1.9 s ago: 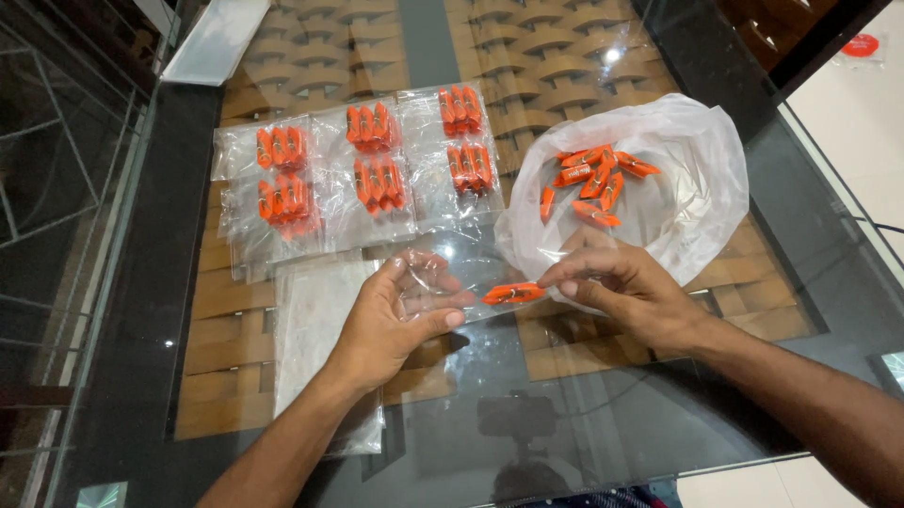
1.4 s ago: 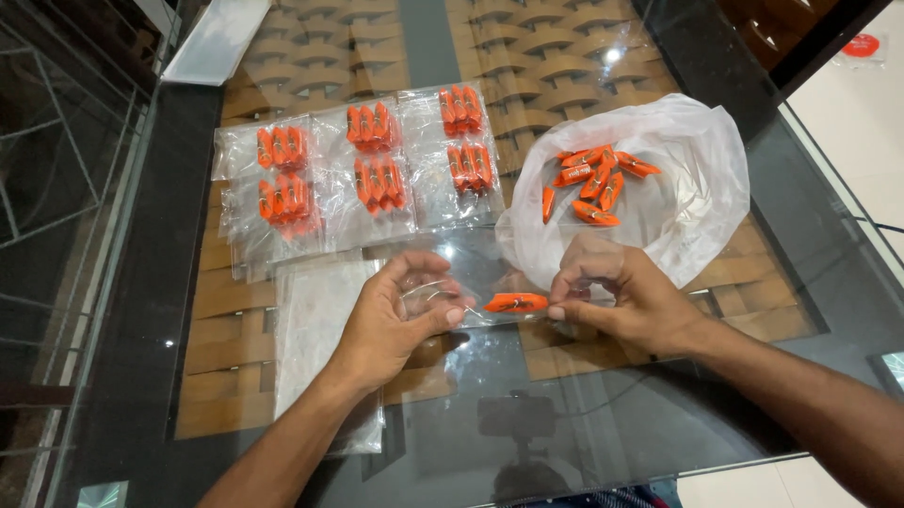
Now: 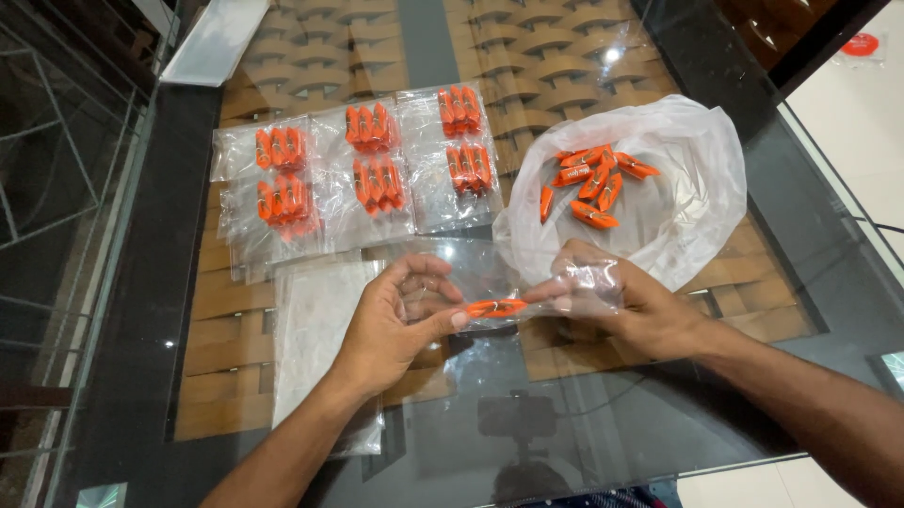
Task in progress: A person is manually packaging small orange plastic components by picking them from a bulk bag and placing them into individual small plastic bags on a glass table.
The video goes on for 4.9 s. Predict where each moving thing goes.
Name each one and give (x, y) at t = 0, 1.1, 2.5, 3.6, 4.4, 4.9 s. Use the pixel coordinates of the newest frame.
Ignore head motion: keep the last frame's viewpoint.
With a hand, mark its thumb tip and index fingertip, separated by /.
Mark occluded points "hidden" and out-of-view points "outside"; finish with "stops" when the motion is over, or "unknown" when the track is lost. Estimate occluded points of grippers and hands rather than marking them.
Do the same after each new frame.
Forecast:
small clear plastic bag: (497, 285) (502, 300) (495, 284) (503, 300) (506, 304) (502, 290)
orange plastic clip: (494, 308) (499, 324) (477, 305) (480, 333) (487, 329) (482, 315)
left hand: (464, 317)/(446, 273) (485, 331)/(458, 269) (459, 307)/(432, 252) (464, 319)/(449, 260) (475, 330)/(452, 272) (465, 312)/(448, 273)
right hand: (558, 300)/(531, 295) (548, 323)/(518, 321) (548, 340)/(509, 306) (549, 328)/(522, 315) (555, 319)/(524, 326) (559, 311)/(517, 318)

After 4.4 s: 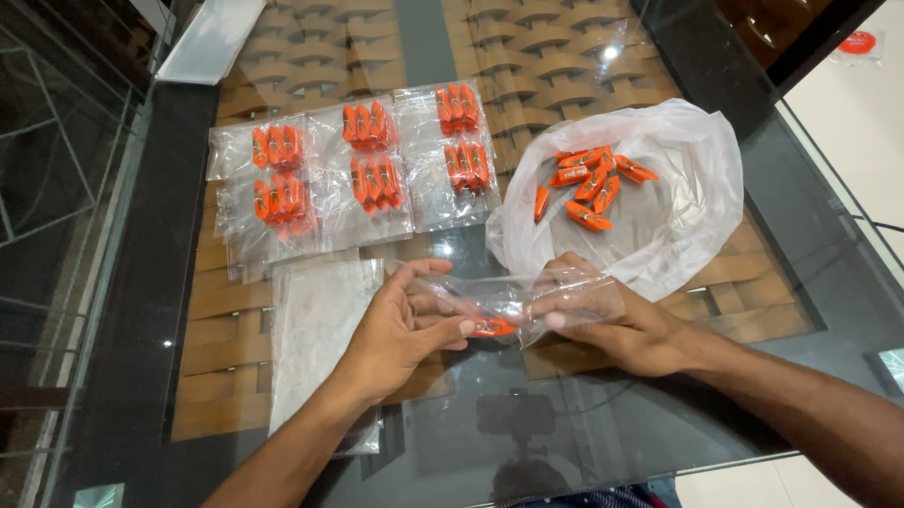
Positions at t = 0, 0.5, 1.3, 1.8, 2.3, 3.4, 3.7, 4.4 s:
small clear plastic bag: (504, 302) (500, 288) (496, 305) (501, 282) (500, 283) (500, 281) (499, 284) (505, 298)
orange plastic clip: (486, 327) (480, 314) (457, 319) (462, 306) (452, 309) (461, 310) (457, 317) (447, 323)
left hand: (473, 328)/(450, 271) (464, 310)/(446, 271) (480, 325)/(463, 277) (454, 305)/(443, 265) (458, 308)/(445, 267) (467, 323)/(456, 276) (468, 321)/(456, 280) (479, 346)/(465, 297)
right hand: (553, 318)/(522, 324) (558, 309)/(515, 316) (533, 342)/(483, 323) (566, 280)/(524, 300) (560, 281)/(529, 304) (547, 305)/(540, 297) (545, 306)/(538, 299) (541, 327)/(535, 328)

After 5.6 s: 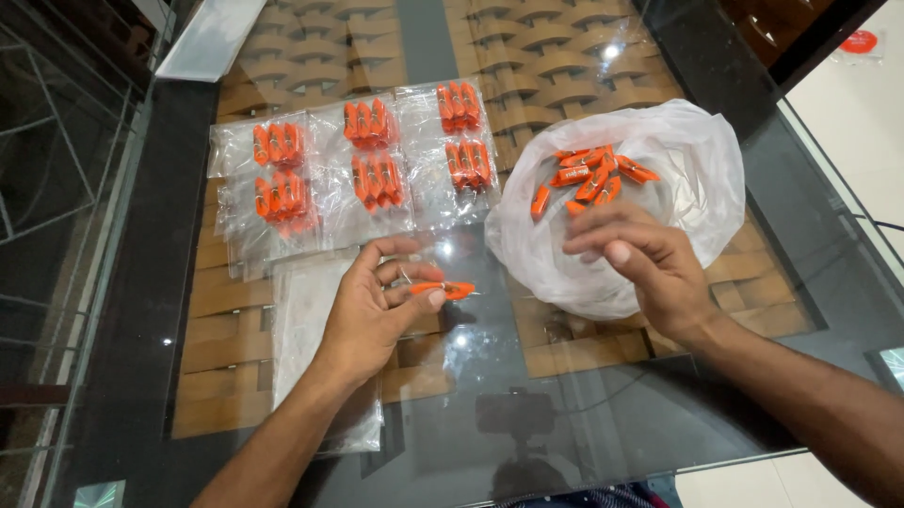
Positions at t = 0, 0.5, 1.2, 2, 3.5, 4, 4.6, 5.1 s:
small clear plastic bag: (483, 262) (485, 272) (487, 279) (483, 269) (464, 256) (465, 256) (460, 253) (460, 248)
orange plastic clip: (442, 289) (455, 302) (449, 303) (449, 294) (427, 280) (427, 279) (419, 277) (415, 273)
orange plastic clip: (582, 210) (582, 210) (582, 210) (582, 210) (582, 210) (592, 233) (628, 207) (621, 216)
left hand: (440, 296)/(416, 248) (456, 312)/(442, 277) (454, 319)/(456, 279) (452, 296)/(453, 283) (435, 288)/(428, 257) (428, 281)/(431, 262) (423, 275)/(424, 267) (423, 272)/(423, 266)
right hand: (606, 244)/(571, 251) (591, 248)/(574, 231) (569, 308)/(555, 237) (574, 280)/(570, 219) (605, 227)/(588, 192) (589, 241)/(600, 230) (605, 216)/(633, 193) (615, 221)/(609, 201)

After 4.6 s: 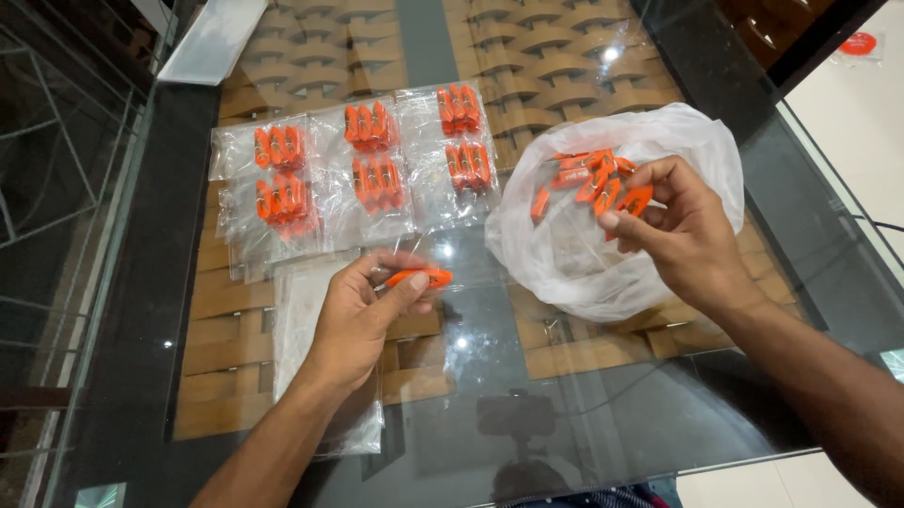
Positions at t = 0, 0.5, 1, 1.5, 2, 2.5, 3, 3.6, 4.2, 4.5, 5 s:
small clear plastic bag: (460, 254) (460, 249) (457, 244) (459, 244) (462, 247) (462, 246) (462, 248) (466, 247) (485, 264) (499, 275) (499, 275)
orange plastic clip: (420, 278) (417, 274) (412, 269) (413, 271) (417, 272) (415, 271) (414, 270) (415, 269) (442, 289) (449, 298) (451, 300)
orange plastic clip: (629, 207) (619, 217) (624, 215) (627, 210) (614, 221) (589, 232) (572, 253) (553, 250) (511, 268) (494, 281) (489, 285)
left hand: (424, 276)/(425, 268) (424, 273)/(424, 266) (418, 269)/(417, 262) (419, 269)/(419, 263) (424, 271)/(425, 264) (422, 271)/(423, 263) (414, 264)/(418, 255) (415, 261)/(420, 256) (447, 289)/(444, 265) (464, 302)/(456, 268) (466, 302)/(461, 270)
right hand: (605, 217)/(633, 193) (616, 222)/(609, 202) (617, 219)/(617, 206) (621, 215)/(626, 201) (609, 230)/(608, 209) (605, 233)/(597, 212) (595, 242)/(586, 232) (597, 250)/(578, 242) (578, 328)/(545, 265) (576, 351)/(538, 281) (577, 359)/(531, 284)

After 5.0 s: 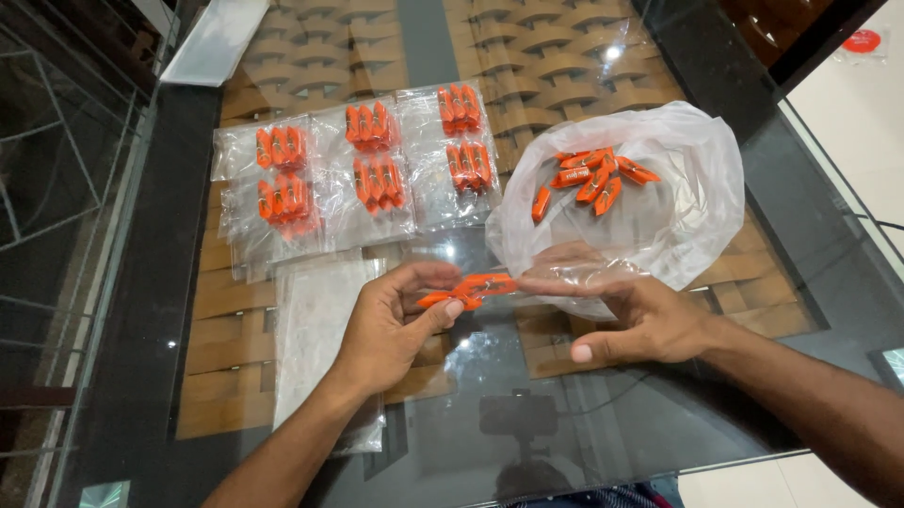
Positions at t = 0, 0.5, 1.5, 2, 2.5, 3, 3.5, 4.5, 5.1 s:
small clear plastic bag: (497, 275) (506, 288) (456, 257) (454, 260) (472, 282) (476, 291) (478, 272) (483, 282) (480, 274)
orange plastic clip: (449, 301) (460, 318) (414, 281) (417, 284) (436, 307) (426, 318) (446, 297) (449, 305) (444, 292)
orange plastic clip: (486, 285) (472, 303) (404, 264) (400, 271) (422, 293) (425, 302) (440, 280) (445, 282) (446, 275)
left hand: (464, 302)/(459, 270) (481, 319)/(482, 286) (401, 280)/(410, 248) (421, 280)/(417, 248) (466, 324)/(445, 260) (466, 330)/(450, 265) (447, 293)/(444, 265) (445, 289)/(449, 267) (442, 295)/(430, 247)
right hand: (574, 359)/(528, 284) (570, 379)/(511, 303) (602, 273)/(611, 190) (561, 307)/(548, 254) (559, 299)/(551, 274) (552, 313)/(544, 306) (577, 275)/(569, 266) (560, 296)/(553, 284) (589, 262)/(577, 219)

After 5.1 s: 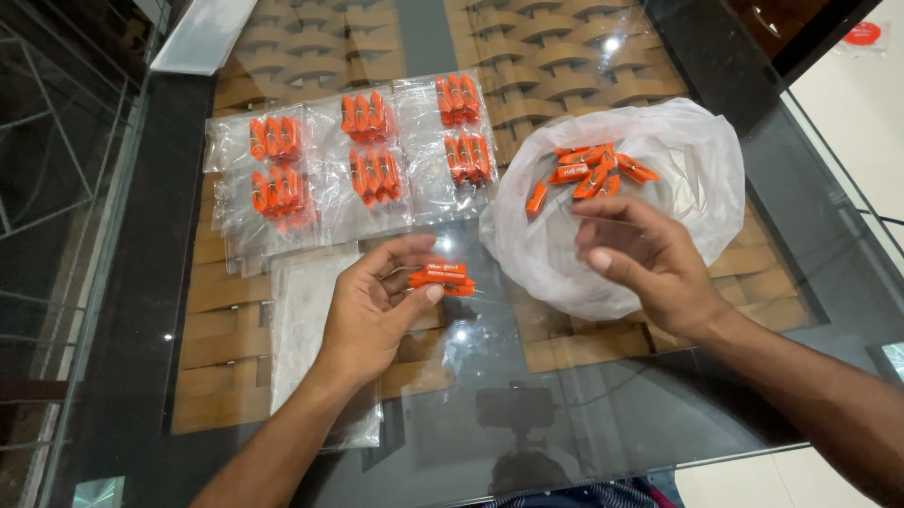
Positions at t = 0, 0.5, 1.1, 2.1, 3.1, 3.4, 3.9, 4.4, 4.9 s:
small clear plastic bag: (480, 268) (493, 327) (538, 351) (552, 322) (556, 318) (556, 315) (563, 313) (553, 303) (553, 305)
orange plastic clip: (444, 286) (453, 306) (497, 313) (504, 292) (499, 292) (498, 290) (494, 287) (497, 291) (502, 295)
orange plastic clip: (445, 270) (464, 293) (519, 310) (531, 295) (532, 290) (531, 287) (531, 284) (525, 284) (524, 288)
left hand: (442, 289)/(429, 240) (456, 298)/(453, 254) (503, 312)/(489, 274) (504, 286)/(492, 264) (498, 295)/(491, 259) (498, 292)/(492, 257) (494, 290)/(488, 256) (498, 294)/(491, 265) (504, 301)/(496, 272)
right hand: (590, 256)/(578, 212) (574, 293)/(557, 257) (529, 332)/(523, 304) (538, 334)/(524, 264) (549, 302)/(530, 255) (548, 301)/(531, 265) (547, 300)/(530, 278) (544, 308)/(529, 281) (541, 310)/(530, 280)

